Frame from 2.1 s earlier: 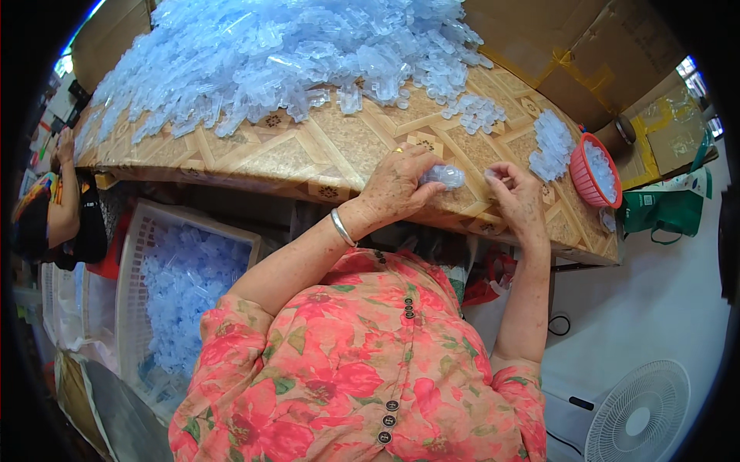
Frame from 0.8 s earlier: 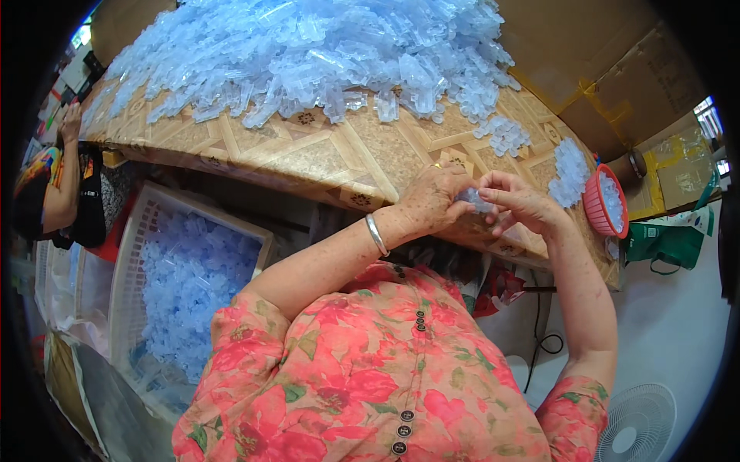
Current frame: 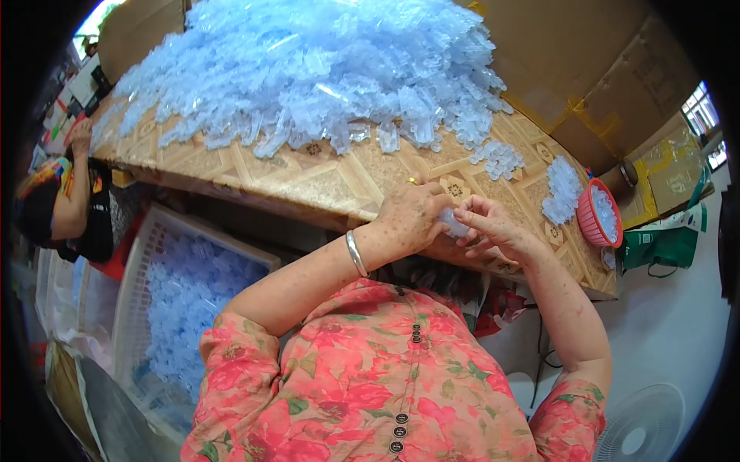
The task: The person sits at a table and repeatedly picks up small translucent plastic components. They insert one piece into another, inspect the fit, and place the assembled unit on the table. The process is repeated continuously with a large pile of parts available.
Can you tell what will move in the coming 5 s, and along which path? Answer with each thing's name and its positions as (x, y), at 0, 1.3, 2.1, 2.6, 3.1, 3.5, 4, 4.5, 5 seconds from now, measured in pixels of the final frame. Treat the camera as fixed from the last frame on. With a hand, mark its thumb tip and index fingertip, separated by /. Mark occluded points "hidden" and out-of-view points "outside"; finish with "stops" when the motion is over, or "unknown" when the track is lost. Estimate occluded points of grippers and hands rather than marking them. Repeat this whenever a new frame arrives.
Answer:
translucent blue plastic casing assembly: (454, 223) (450, 226) (146, 249) hidden hidden hidden hidden hidden hidden
translucent blue plastic shell: (388, 137) (388, 137) (388, 137) (388, 137) (400, 168) (441, 197) (436, 198) stops
translucent blue plastic insert with holes: hidden hidden hidden hidden hidden hidden (427, 142) (479, 190) (489, 209)
translucent blue plastic shell: hidden hidden hidden hidden hidden hidden (410, 134) (401, 158) (401, 158)
left hand: (441, 227)/(450, 205) (455, 212)/(459, 200) (140, 243)/(136, 195) (325, 155)/(340, 139) (399, 193)/(396, 176) (435, 227)/(433, 201) (435, 218)/(428, 203) (432, 220)/(432, 187) (427, 216)/(430, 175)
right hand: (453, 212)/(459, 216) (452, 208)/(444, 220) (465, 203)/(447, 211) (467, 206)/(449, 215) (468, 212)/(447, 218) (470, 193)/(461, 193) (421, 146)/(426, 136) (481, 214)/(483, 199) (495, 231)/(497, 217)

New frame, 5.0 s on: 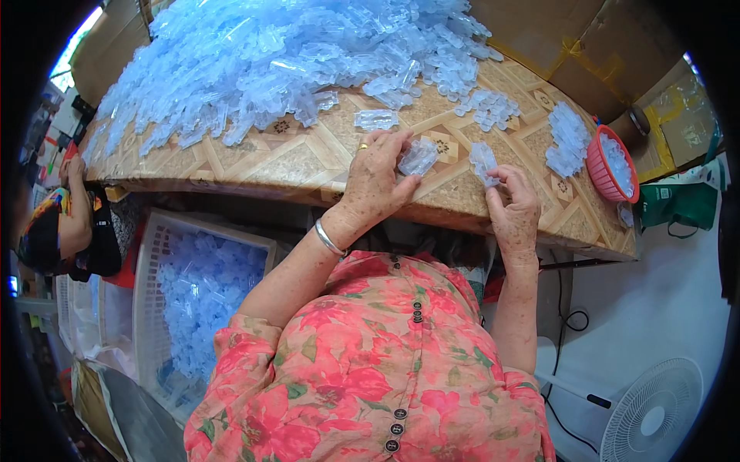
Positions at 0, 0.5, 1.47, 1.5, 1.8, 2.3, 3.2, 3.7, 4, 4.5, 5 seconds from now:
translucent blue plastic shell: (417, 157) (420, 156) (421, 156) (422, 155) (422, 157) (423, 158) (431, 155) (452, 178) (460, 184) stops
translucent blue plastic insert with holes: (483, 164) (478, 176) (495, 154) (493, 156) (484, 159) (466, 162) (461, 167) (463, 179) (466, 182) stops
left hand: (414, 179)/(410, 133) (410, 177)/(417, 134) (410, 176)/(415, 132) (410, 176)/(415, 132) (411, 176)/(415, 133) (411, 176)/(416, 134) (422, 168)/(424, 130) (450, 176)/(463, 146) (450, 177)/(465, 149) (453, 184)/(468, 144) (455, 189)/(469, 147)
right hand: (493, 189)/(494, 173) (491, 176)/(492, 162) (517, 159)/(485, 149) (519, 159)/(484, 149) (509, 161)/(475, 153) (499, 163)/(481, 154) (457, 187)/(467, 139) (462, 200)/(465, 138) (467, 216)/(474, 148) (460, 216)/(484, 149) (448, 220)/(479, 151)

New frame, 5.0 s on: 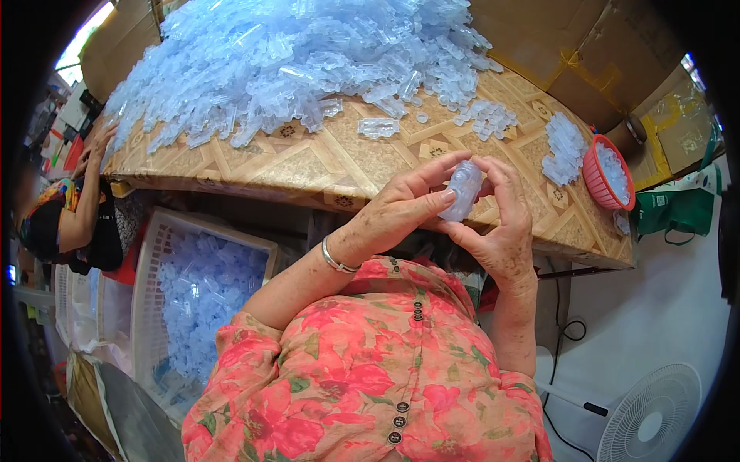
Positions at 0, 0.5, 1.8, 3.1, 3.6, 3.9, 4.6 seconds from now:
translucent blue plastic shell: (459, 191) (461, 195) (469, 190) (474, 196) stops
translucent blue plastic insert with holes: (462, 189) (464, 193) (472, 190) (476, 196) stops
left hand: (451, 194)/(466, 154) (455, 206)/(471, 153) (470, 221)/(477, 153) (458, 196)/(480, 161) (455, 191)/(485, 166) (468, 215)/(485, 163) (458, 197)/(485, 166)
right hand: (444, 223)/(475, 158) (442, 228)/(480, 163) (436, 213)/(491, 161) stops

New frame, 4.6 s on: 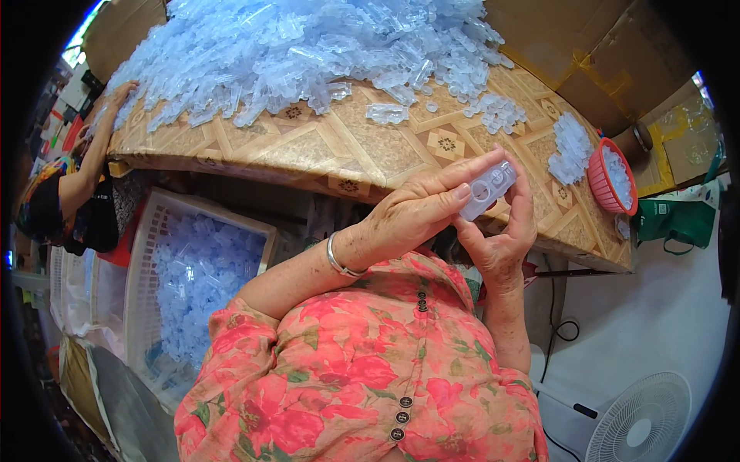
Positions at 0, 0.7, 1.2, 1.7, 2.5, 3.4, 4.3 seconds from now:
translucent blue plastic shell: (486, 189) (487, 192) (488, 191) (490, 186) (471, 186) (455, 176) (451, 173)
translucent blue plastic insert with holes: (488, 189) (489, 192) (490, 191) (492, 186) (473, 185) (457, 175) (452, 172)
small round translucent cap: (432, 106) (432, 106) (432, 106) (432, 106) (432, 106) (445, 118) hidden
left hand: (469, 187)/(497, 159) (473, 203)/(493, 158) (477, 203)/(496, 155) (473, 199)/(491, 159) (463, 199)/(478, 167) (445, 183)/(443, 163) (448, 183)/(445, 162)
right hand: (451, 214)/(504, 156) (457, 217)/(505, 154) (456, 214)/(506, 154) (457, 209)/(511, 156) (463, 205)/(483, 160) (447, 119)/(443, 113) (466, 179)/(467, 162)

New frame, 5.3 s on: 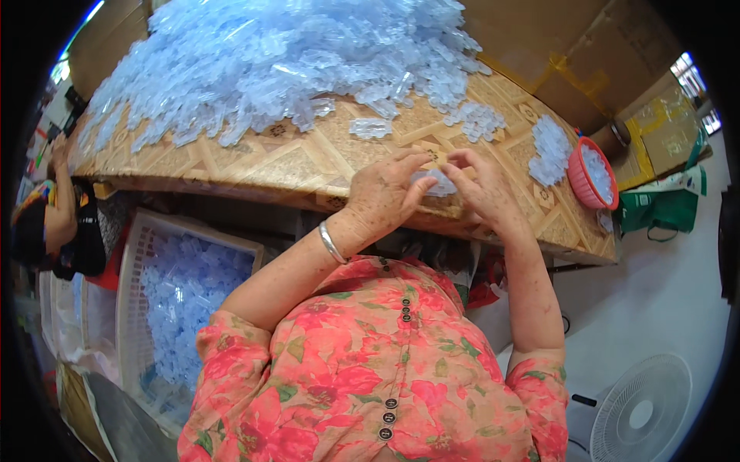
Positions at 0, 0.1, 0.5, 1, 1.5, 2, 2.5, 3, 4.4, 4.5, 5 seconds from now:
translucent blue plastic shell: (435, 182) (434, 184) (427, 186) (430, 196) (437, 201) (430, 210) (425, 185) hidden hidden hidden hidden
translucent blue plastic insert with holes: (436, 181) (436, 184) (428, 185) (431, 195) (438, 201) (431, 210) (427, 184) hidden hidden hidden hidden
translucent blue plastic shell: (370, 128) (370, 128) (370, 128) (370, 128) (370, 128) (370, 128) (370, 128) (370, 128) (430, 169) (436, 169) (441, 174)
translucent blue plastic insert with holes: hidden hidden hidden hidden hidden hidden hidden hidden (538, 174) (535, 173) (507, 176)
left hand: (431, 181)/(427, 159) (431, 177)/(432, 165) (428, 189)/(430, 169) (424, 208)/(429, 186) (430, 209)/(435, 188) (428, 215)/(432, 192) (424, 191)/(419, 173) (65, 290)/(67, 258) (420, 146)/(442, 157) (416, 139)/(450, 155) (418, 149)/(450, 151)
right hand: (444, 167)/(451, 158) (435, 168)/(442, 169) (425, 173)/(434, 175) (425, 189)/(436, 190) (431, 198)/(444, 194) (422, 208)/(437, 203) (440, 206)/(437, 188) (440, 184)/(438, 176) (539, 184)/(548, 174) (537, 184)/(545, 176) (521, 191)/(518, 176)

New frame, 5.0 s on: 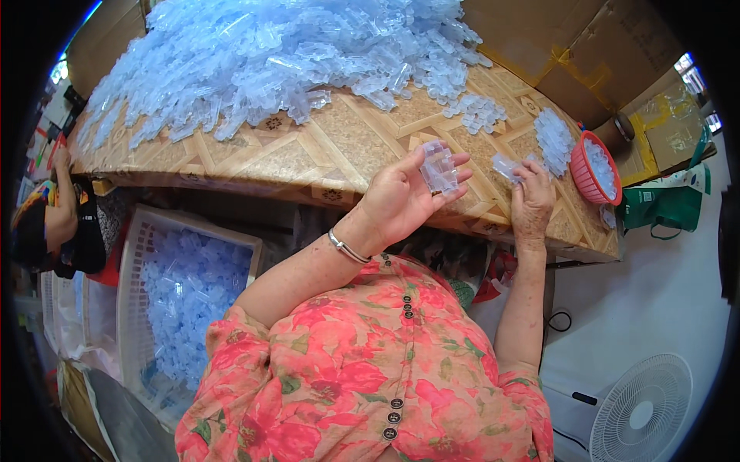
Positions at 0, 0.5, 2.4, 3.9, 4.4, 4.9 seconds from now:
translucent blue plastic shell: (438, 167) (433, 162) (439, 192) (456, 199) stops
translucent blue plastic insert with holes: (506, 169) (492, 173) (443, 187) (460, 197) stops
left hand: (414, 141)/(447, 143) (413, 145)/(429, 132) (428, 204)/(462, 140) (453, 198)/(464, 165) (460, 202)/(473, 165) (460, 204)/(477, 165)
right hand: (521, 184)/(518, 170) (504, 190)/(499, 177) (428, 221)/(453, 175) (435, 227)/(479, 167) (434, 230)/(480, 171) (439, 220)/(483, 171)

